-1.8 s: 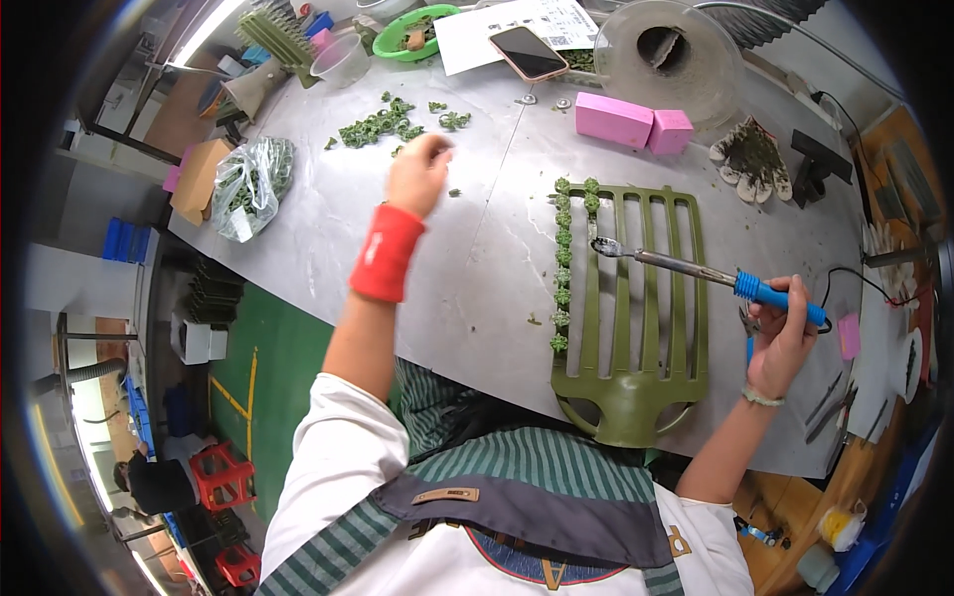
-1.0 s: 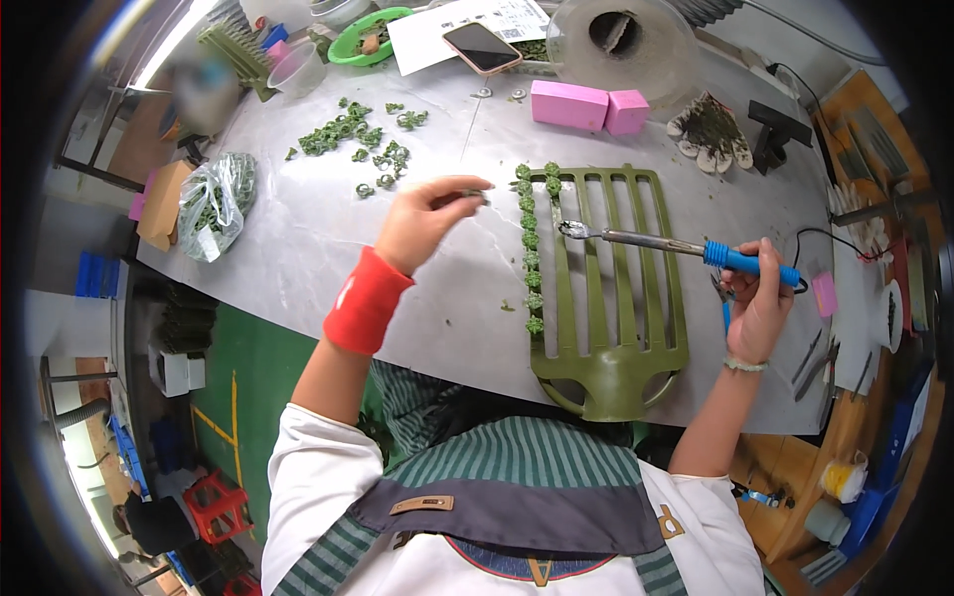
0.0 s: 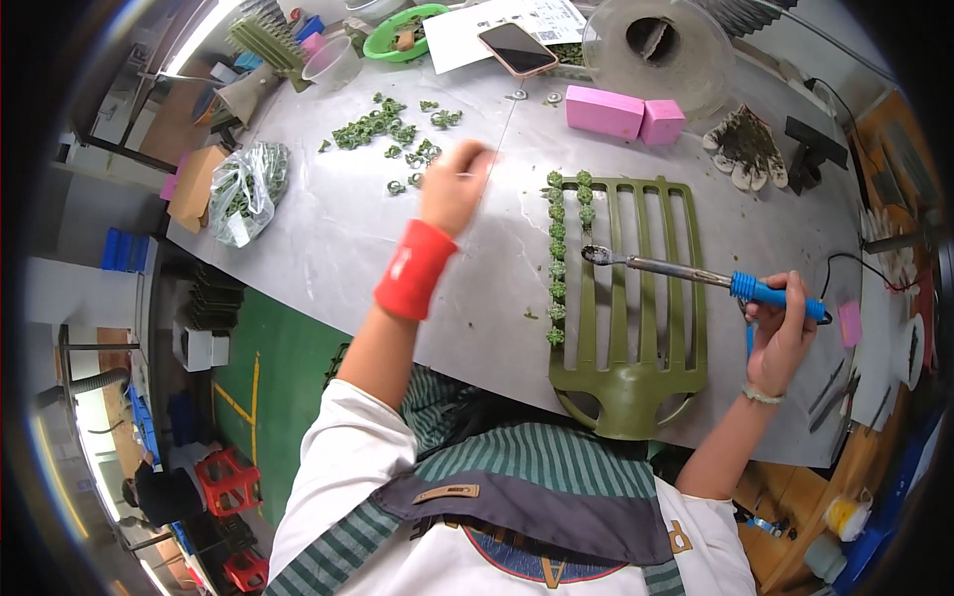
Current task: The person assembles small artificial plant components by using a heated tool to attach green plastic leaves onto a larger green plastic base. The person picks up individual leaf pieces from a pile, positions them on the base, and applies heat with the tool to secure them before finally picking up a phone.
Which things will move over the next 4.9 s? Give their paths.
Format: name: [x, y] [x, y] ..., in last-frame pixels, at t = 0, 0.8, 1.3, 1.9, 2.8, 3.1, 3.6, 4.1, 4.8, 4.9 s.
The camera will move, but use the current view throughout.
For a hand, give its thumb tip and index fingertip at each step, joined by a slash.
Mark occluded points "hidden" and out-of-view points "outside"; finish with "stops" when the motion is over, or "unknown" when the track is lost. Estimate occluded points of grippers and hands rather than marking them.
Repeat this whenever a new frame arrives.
blue-handled soldering iron: [708, 277] [708, 276] [713, 288] [712, 295] [713, 297] [715, 310] [720, 309] [710, 302] [724, 330] [727, 334]
small green leaf piece: hidden hidden hidden [412, 189] [581, 251] stops
small green leaf piece: hidden hidden hidden hidden hidden hidden [468, 207] [585, 271] stops
left hand: [497, 162]/[490, 156] [573, 237]/[584, 218] [581, 238]/[586, 220] [424, 196]/[413, 187] [579, 258]/[586, 242] [450, 169]/[453, 156] [470, 218]/[472, 203] [581, 277]/[590, 262] [390, 145]/[370, 132] [363, 143]/[334, 137]
right hand: [797, 278]/[778, 284] [788, 278]/[769, 280] [793, 287]/[774, 292] [802, 291]/[782, 301] [793, 297]/[775, 301] [803, 302]/[782, 314] [810, 305]/[788, 315] [788, 298]/[769, 303] [819, 321]/[799, 335] [823, 327]/[805, 340]

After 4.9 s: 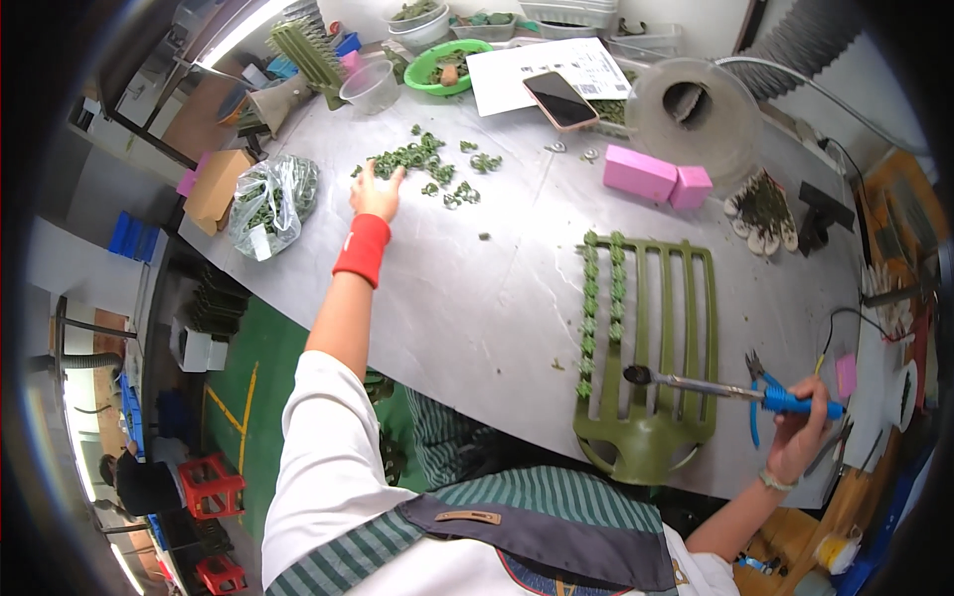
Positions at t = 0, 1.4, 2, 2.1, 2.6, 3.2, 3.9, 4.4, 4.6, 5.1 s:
blue-handled soldering iron: [738, 392] [770, 402] [762, 397] [761, 396] [756, 393] [739, 388] [723, 383] [732, 405] stops
pile of green plastic leaves: [417, 159] [479, 278] [457, 268] stops
small green leaf piece: hidden hidden hidden hidden [539, 315] [558, 323] [618, 350] stops
small green leaf piece: hidden hidden hidden hidden hidden hidden hidden hidden [527, 317] [603, 367]
left hand: [404, 173]/[375, 162] [532, 224]/[542, 221] [509, 257]/[507, 250] [512, 280]/[515, 275] [535, 306]/[543, 289] [554, 334]/[566, 316] [610, 353]/[621, 339] [517, 300]/[517, 284] [535, 326]/[536, 307] [598, 374]/[612, 357]
right hand: [823, 387]/[806, 398] [852, 409]/[838, 414] [845, 406]/[828, 412] [842, 406]/[827, 410] [838, 400]/[822, 406] [822, 390]/[803, 396] [793, 379]/[775, 381] [813, 396]/[794, 406] [813, 398]/[794, 408] [806, 398]/[788, 402]

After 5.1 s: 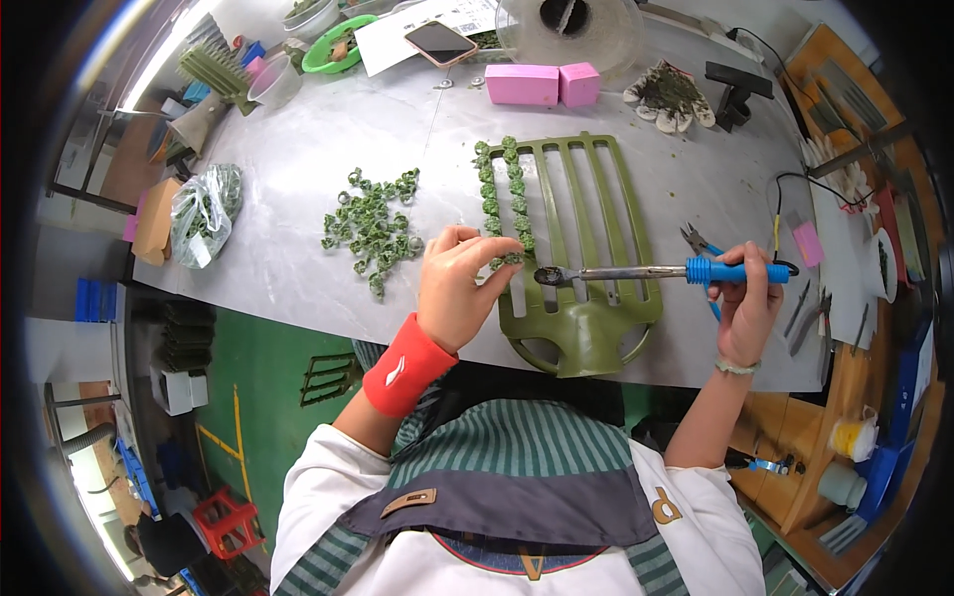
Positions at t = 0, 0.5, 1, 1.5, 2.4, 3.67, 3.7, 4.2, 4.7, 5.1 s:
blue-handled soldering iron: [668, 271] [664, 273] [674, 287] [669, 285] [687, 288] [660, 171] [665, 174] [656, 176] [664, 178] [650, 173]
small green leaf piece: [510, 259] [527, 262] stops
small green leaf piece: hidden hidden [414, 245] [514, 284] [531, 283] stops
small green leaf piece: hidden hidden hidden hidden hidden hidden hidden [354, 166] [512, 145] [542, 155]
left hand: [510, 271]/[517, 248] [527, 270]/[531, 253] [417, 248]/[414, 232] [517, 293]/[524, 270] [415, 263]/[427, 243] [539, 147]/[536, 129] [545, 144]/[540, 126] [361, 166]/[360, 164] [515, 158]/[519, 143] [541, 163]/[543, 148]
right hand: [753, 247]/[735, 257] [748, 247]/[730, 258] [766, 255]/[747, 272] [759, 257]/[741, 270] [784, 258]/[765, 274] [730, 162]/[713, 169] [740, 166]/[723, 172] [741, 165]/[722, 175] [739, 170]/[722, 178] [717, 165]/[699, 175]

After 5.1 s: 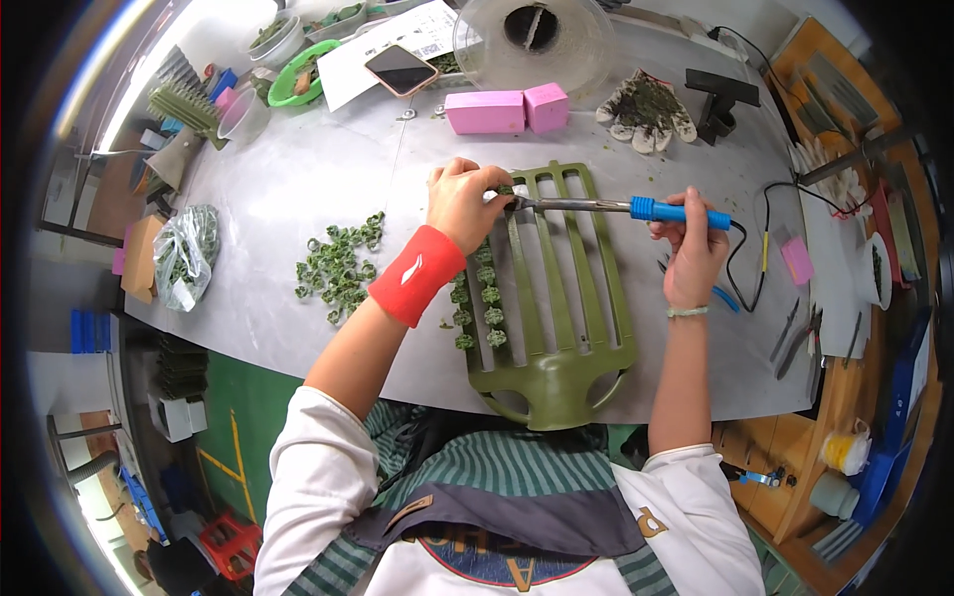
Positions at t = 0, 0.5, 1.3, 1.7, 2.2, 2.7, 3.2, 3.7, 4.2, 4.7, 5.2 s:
blue-handled soldering iron: [620, 207] [634, 225] [636, 225] [624, 224] [636, 239] [648, 242] [624, 235] [646, 257] stops
small green leaf piece: hidden hidden hidden hidden hidden [443, 221] [506, 226] stops
small green leaf piece: hidden hidden hidden hidden hidden hidden hidden hidden hidden [423, 229] [505, 245]
left hand: [506, 199]/[507, 183] [414, 171]/[409, 165] [495, 219]/[498, 197] [503, 218]/[505, 201] [310, 240]/[306, 228] [449, 234]/[454, 214] [510, 234]/[510, 216] [395, 207]/[388, 197] [369, 217]/[376, 206] [419, 238]/[425, 223] [505, 255]/[513, 237]
right hand: [694, 193]/[674, 205] [727, 208]/[707, 215] [720, 209]/[700, 219] [703, 207]/[685, 216] [734, 218]/[714, 229] [737, 225]/[717, 236] [702, 217]/[683, 228] [744, 231]/[722, 247] [750, 236]/[729, 251] [750, 237]/[730, 252] [735, 240]/[717, 250]

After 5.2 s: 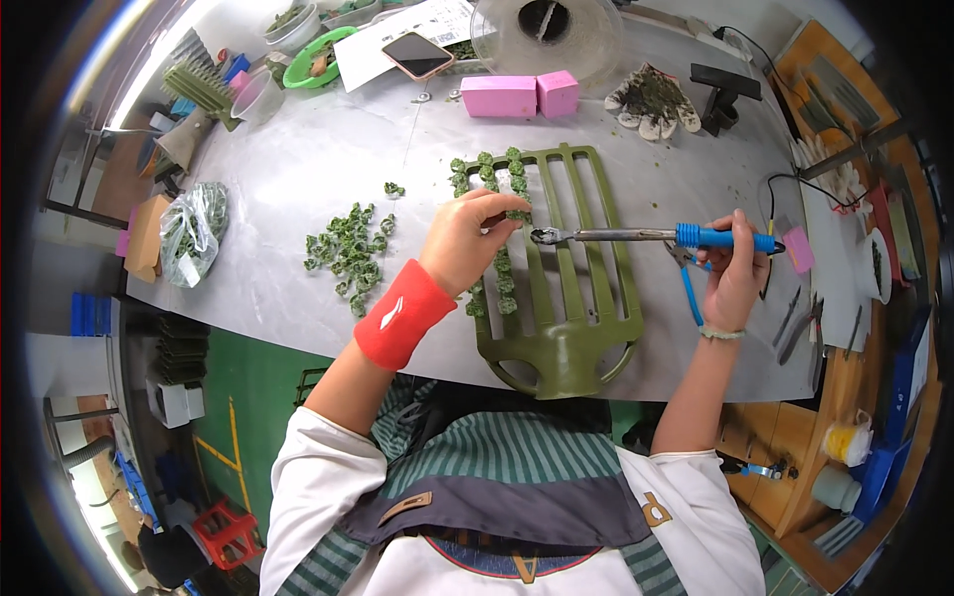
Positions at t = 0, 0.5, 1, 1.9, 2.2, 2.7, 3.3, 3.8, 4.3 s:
blue-handled soldering iron: [657, 235] [641, 231] [657, 249] [647, 241] [669, 259] [662, 262] [667, 262] [654, 258] [670, 278]
small green leaf piece: hidden hidden hidden hidden hidden [389, 213] [505, 250] [532, 255] [533, 256]
left hand: [517, 228]/[526, 210] [523, 225]/[524, 207] [391, 175]/[372, 177] [525, 244]/[530, 227] [530, 239]/[533, 219] [389, 214]/[392, 201] [509, 266]/[516, 241] [530, 264]/[535, 247] [377, 246]/[389, 227]
right hand: [739, 218]/[723, 228] [718, 214]/[701, 224] [751, 223]/[731, 238] [723, 220]/[706, 228] [760, 232]/[741, 244] [759, 232]/[738, 248] [758, 235]/[738, 250] [733, 233]/[716, 243] [767, 246]/[747, 261]

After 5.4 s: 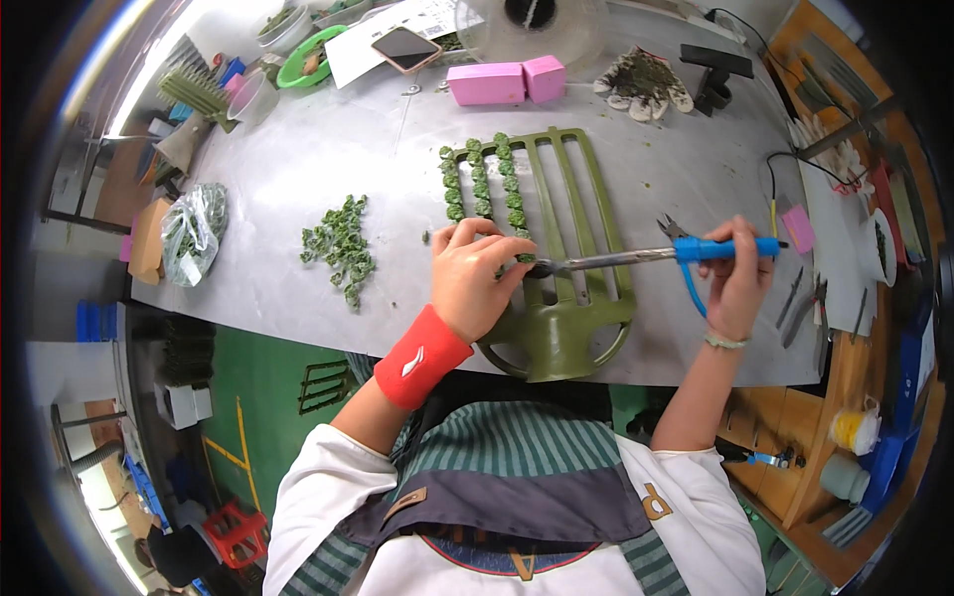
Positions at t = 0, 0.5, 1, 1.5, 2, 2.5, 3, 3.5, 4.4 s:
blue-handled soldering iron: [656, 255] [670, 276] [675, 272] [672, 270] [667, 270] [703, 246] [695, 222] [658, 163] [651, 175]
small green leaf piece: hidden hidden [369, 244] [516, 280] [530, 281] [529, 280] [520, 281] stops
small green leaf piece: hidden hidden hidden hidden hidden hidden [375, 236] [511, 132] [526, 140]
left hand: [523, 266]/[528, 249] [372, 263]/[370, 244] [384, 252]/[386, 248] [515, 292]/[524, 270] [528, 288]/[534, 272] [543, 382]/[564, 343] [377, 240]/[368, 225] [514, 143]/[516, 127] [388, 149]/[390, 141]
right hand: [742, 222]/[725, 236] [769, 232]/[753, 248] [777, 233]/[758, 250] [767, 232]/[748, 250] [757, 234]/[741, 250] [803, 236]/[780, 244] [799, 217]/[776, 226] [738, 164]/[721, 170] [741, 168]/[722, 176]

